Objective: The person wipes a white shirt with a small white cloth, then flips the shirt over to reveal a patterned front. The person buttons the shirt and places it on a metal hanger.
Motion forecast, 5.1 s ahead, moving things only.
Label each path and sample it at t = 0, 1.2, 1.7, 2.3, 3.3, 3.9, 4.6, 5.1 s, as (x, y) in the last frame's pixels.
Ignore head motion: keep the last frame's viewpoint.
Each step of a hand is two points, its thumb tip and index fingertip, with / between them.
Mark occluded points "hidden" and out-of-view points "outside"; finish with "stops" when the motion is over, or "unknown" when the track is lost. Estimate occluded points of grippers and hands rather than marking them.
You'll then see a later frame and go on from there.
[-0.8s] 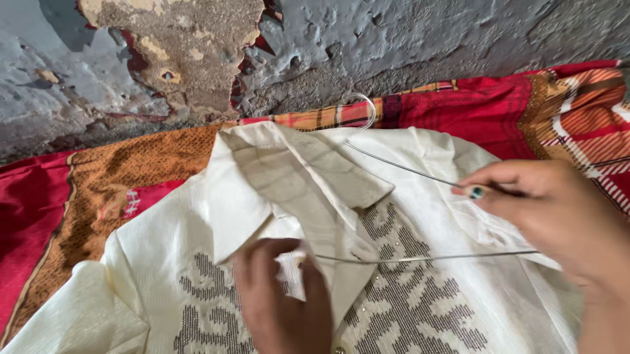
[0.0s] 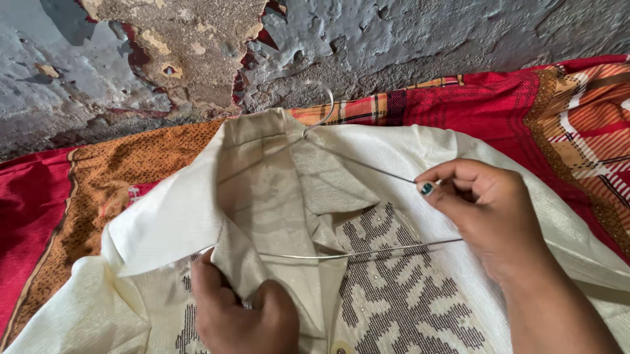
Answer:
white shirt with patterned front: (325, 290) (323, 307) (319, 304) (331, 296) (312, 300) (313, 289) (313, 290) (315, 286)
metal wire hanger: (325, 162) (283, 180) (286, 169) (283, 158) (274, 170) stops
left hand: (258, 286)/(221, 246) (306, 267)/(315, 240) (305, 259)/(315, 241) (289, 259)/(310, 234) (287, 264)/(284, 242) (282, 270)/(287, 248) (297, 258)/(292, 249) (294, 258)/(295, 250)
right hand: (428, 195)/(421, 183) (362, 205)/(345, 203) (292, 265)/(285, 225) (395, 200)/(396, 178) (319, 258)/(323, 205) (315, 304)/(304, 243) (322, 254)/(317, 240) (326, 238)/(326, 247)

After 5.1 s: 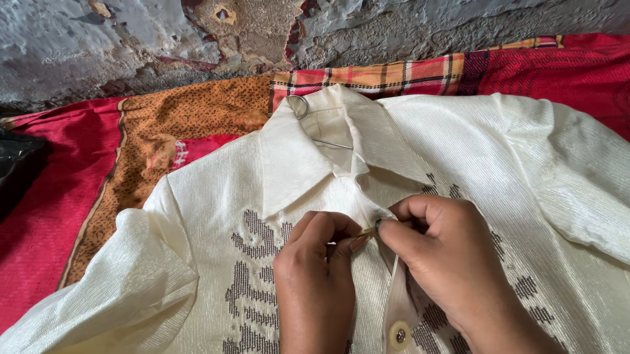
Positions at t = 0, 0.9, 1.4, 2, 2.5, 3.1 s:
white shirt with patterned front: (369, 275) (369, 278) (368, 278) (357, 270) (369, 252) (366, 257)
left hand: (347, 243)/(350, 234) (362, 233)/(348, 234) (350, 232)/(341, 235) (335, 240)/(315, 203) (345, 240)/(321, 201) (342, 238)/(310, 199)
right hand: (383, 225)/(381, 235) (366, 236)/(374, 232) (372, 229)/(369, 223) (357, 247)/(346, 208) (338, 106)/(342, 79) (309, 100)/(309, 94)

